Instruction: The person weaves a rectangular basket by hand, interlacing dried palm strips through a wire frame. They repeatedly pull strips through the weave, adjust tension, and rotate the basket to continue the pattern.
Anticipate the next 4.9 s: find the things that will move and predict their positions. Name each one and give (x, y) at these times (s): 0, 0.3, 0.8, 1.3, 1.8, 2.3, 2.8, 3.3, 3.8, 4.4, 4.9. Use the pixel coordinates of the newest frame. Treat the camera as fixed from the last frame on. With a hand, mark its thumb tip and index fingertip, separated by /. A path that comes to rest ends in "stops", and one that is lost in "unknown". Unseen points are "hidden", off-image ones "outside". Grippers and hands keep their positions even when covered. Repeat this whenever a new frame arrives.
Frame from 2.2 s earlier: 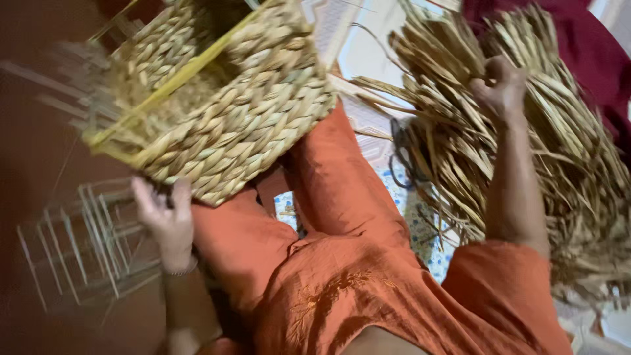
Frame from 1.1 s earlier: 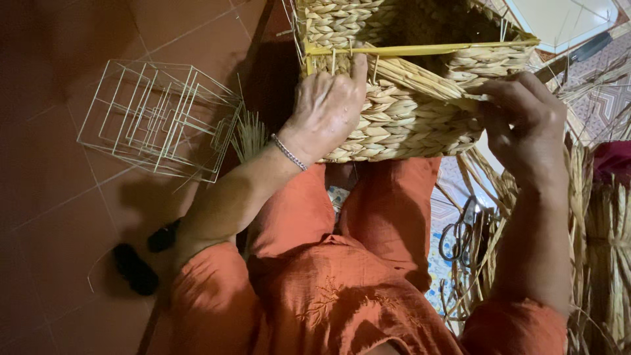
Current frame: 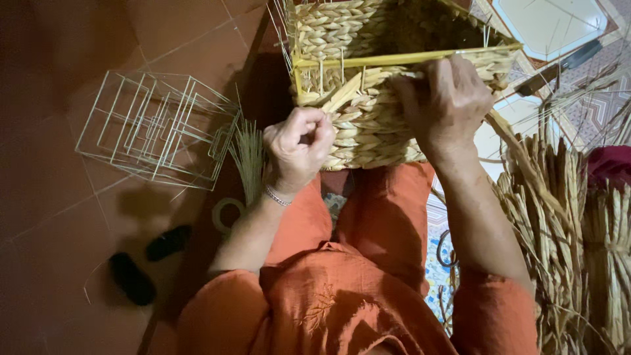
woven rectangular basket: (396, 79) (389, 74) (392, 83) (394, 91) (399, 90) (389, 98) (392, 113) (397, 121) (396, 110) (401, 107) (405, 107)
dried palm strip: (488, 113) (471, 108) (362, 83) (369, 92) (368, 123) (277, 129) (324, 151) (341, 160) (338, 152) (317, 119) (318, 123)
left hand: (325, 118)/(323, 121) (302, 121)/(297, 124) (245, 155)/(240, 159) (204, 150)/(201, 149) (375, 155)/(374, 125) (284, 116)/(304, 104) (302, 149)/(338, 142) (343, 106)/(343, 78) (347, 126)/(345, 126) (315, 125)/(302, 106) (327, 153)/(296, 130)
right hand: (400, 79)/(429, 79) (375, 59)/(416, 76) (379, 84)/(420, 87) (416, 115)/(425, 102) (372, 220)/(368, 201) (405, 153)/(403, 137) (365, 129)/(359, 106) (378, 122)/(364, 119) (372, 117)/(366, 114) (352, 120)/(357, 107) (366, 101)/(397, 89)

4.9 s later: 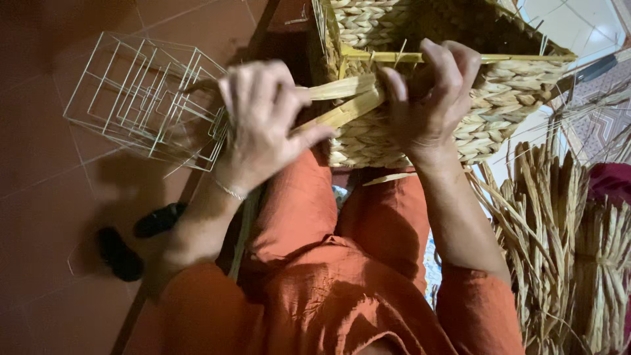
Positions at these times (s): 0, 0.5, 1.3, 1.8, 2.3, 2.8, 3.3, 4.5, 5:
woven rectangular basket: (436, 79) (439, 72) (444, 72) (453, 69) (454, 64) (457, 41) (460, 44) (451, 76) (446, 72)
dried palm strip: (330, 91) (348, 63) (340, 117) (341, 117) (321, 85) (379, 137) (379, 80) (342, 91) (338, 84)
left hand: (336, 127)/(303, 97) (346, 79)/(351, 65) (331, 81)/(323, 41) (318, 135)/(310, 118) (248, 21)/(247, 6) (363, 94)/(373, 77) (371, 45)/(379, 41) (338, 72)/(331, 55) (342, 114)/(328, 64)
right hand: (389, 68)/(430, 56) (392, 78)/(396, 69) (381, 76)/(383, 70) (362, 84)/(370, 55) (374, 102)/(382, 89) (381, 79)/(394, 59) (384, 78)/(386, 43) (434, 78)/(451, 72) (416, 77)/(428, 68)

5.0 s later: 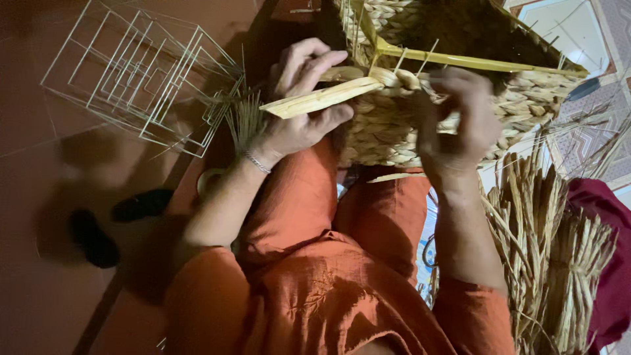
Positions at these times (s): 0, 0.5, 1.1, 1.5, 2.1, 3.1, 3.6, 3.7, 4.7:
woven rectangular basket: (449, 81) (452, 75) (502, 76) (484, 84) (403, 137) (416, 176) (411, 163) (412, 161) (499, 157)
dried palm strip: (345, 84) (350, 46) (517, 125) (516, 151) (489, 203) (455, 219) (446, 206) (445, 213) (484, 218)
left hand: (347, 114)/(336, 63) (343, 56)/(335, 32) (365, 2)/outside (359, 36)/(349, 12) (269, 167)/(248, 145) (465, 206)/(466, 202) (494, 201)/(496, 196) (488, 217)/(503, 207) (543, 176)/(574, 168)
right hand: (419, 83)/(434, 76) (381, 65)/(398, 70) outside (630, 128)/outside (567, 152)/(563, 138) (537, 196)/(552, 195) (522, 180)/(530, 180) (502, 173)/(512, 185) (609, 203)/(609, 200)

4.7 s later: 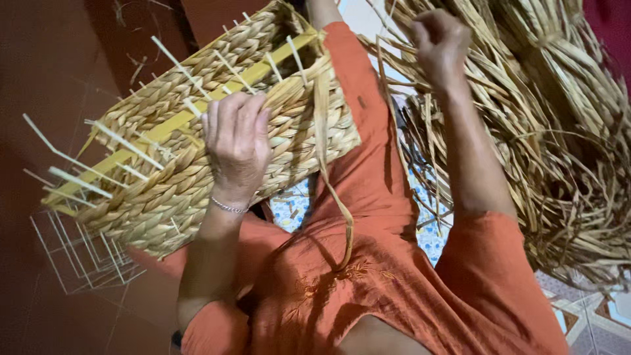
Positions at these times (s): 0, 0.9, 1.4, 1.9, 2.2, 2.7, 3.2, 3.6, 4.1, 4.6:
woven rectangular basket: (212, 138) (233, 124) (260, 98) (260, 98) (260, 98) (258, 94) (254, 92) (255, 91) (259, 82) (255, 86)
dried palm strip: (321, 138) (355, 123) (376, 95) (376, 95) (376, 95) (377, 90) (372, 91) (348, 122) (237, 76) (283, 3)
dried palm strip: hidden hidden (431, 80) (225, 149) (75, 234) (175, 132) (175, 146) (242, 185) (238, 168) (240, 178)
left hand: (268, 108)/(262, 94) (319, 102)/(316, 91) (378, 88)/(374, 84) outside/(16, 130) (50, 125)/(44, 125) (345, 45)/(335, 38) (353, 35)/(343, 33) (360, 70)/(350, 44) (313, 35)/(307, 8) (331, 33)/(333, 31)
right hand: (417, 17)/(414, 16) (496, 30)/(492, 34) (446, 101)/(438, 104) (458, 105)/(451, 69) (408, 17)/(403, 8) (369, 32)/(375, 25) (370, 20)/(378, 18) (339, 13)/outside (348, 23)/(344, 8) outside

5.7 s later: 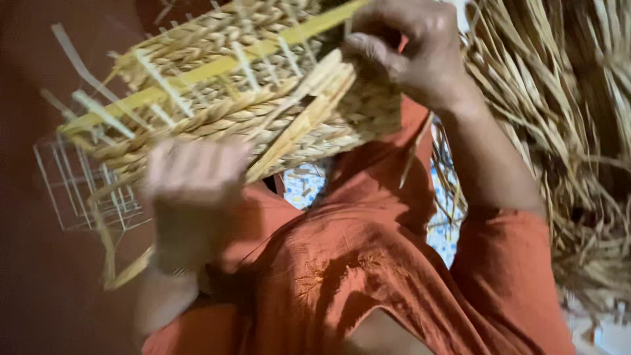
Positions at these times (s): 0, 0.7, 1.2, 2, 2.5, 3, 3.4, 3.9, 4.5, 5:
woven rectangular basket: (237, 99) (258, 76) (265, 64) (261, 59) (250, 74) (245, 83) (246, 78) stops
dried palm strip: (281, 110) (276, 65) (276, 65) (316, 49) (236, 90) (228, 97) (228, 98) (229, 94) hidden hidden
dried palm strip: (266, 163) (334, 114) (334, 114) (310, 166) (303, 171) (333, 93) (331, 46) (198, 24) (206, 64) (250, 58)
dried palm strip: (419, 143) (459, 94) (371, 130) (125, 156) (185, 130) (179, 141) (179, 140) (175, 143) (267, 169) (280, 169)
left hand: (233, 141)/(231, 148) (260, 129)/(256, 120) (283, 106)/(305, 93) (273, 59)/(261, 49) (354, 45)/(358, 34) (361, 105)/(327, 62) (337, 84)/(338, 64) (337, 65)/(334, 46) (347, 80)/(348, 78) (268, 68)/(260, 58)
right hand: (367, 38)/(372, 32) (465, 86)/(463, 81) (388, 137)/(382, 131) (411, 5)/(416, 6) (397, 35)/(407, 37) (371, 8)/outside (367, 56)/(352, 31) (373, 24)/(374, 11) (362, 27)/(357, 11) (346, 39)/(361, 37)

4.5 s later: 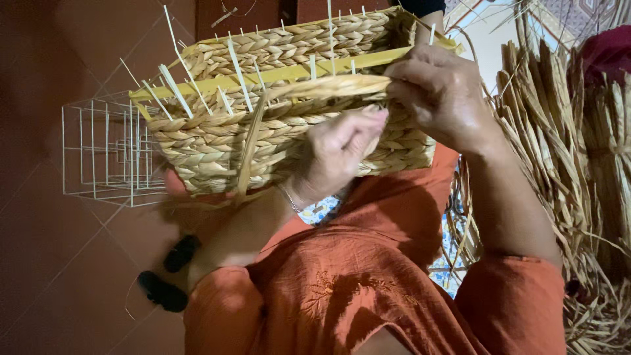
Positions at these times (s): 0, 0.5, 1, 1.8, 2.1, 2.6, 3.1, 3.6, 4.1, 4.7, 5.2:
woven rectangular basket: (296, 101) (291, 100) (290, 93) (289, 83) (291, 85) (289, 77) (282, 67) (285, 69) (275, 71) (274, 72) (281, 72)
dried palm strip: (276, 94) (308, 96) (283, 97) (264, 106) (322, 5) (276, 4) (297, 82) (235, 70) (196, 73) (173, 101) (221, 144)
dried palm strip: (286, 182) (298, 186) (339, 157) (244, 86) (272, 127) (235, 138) (234, 148) (272, 149) (207, 137) (229, 93) (255, 162)
left hand: (370, 125)/(372, 124) (307, 99)/(303, 90) (324, 148)/(300, 119) (356, 109)/(360, 99) (355, 91)/(349, 85) (346, 92)/(345, 66) (308, 112)/(306, 110) (240, 89)/(226, 83) (282, 106)/(276, 91) (333, 54)/(332, 52) (324, 117)/(312, 81)
right hand: (392, 87)/(391, 74) (377, 92)/(389, 94) (369, 64)/(393, 61) (378, 73)/(379, 72) (384, 72)/(386, 67) (368, 74)/(365, 70) (364, 54)/(375, 65) (360, 50)/(373, 49) (343, 93)/(336, 65) (357, 57)/(348, 51) (347, 74)/(344, 67)

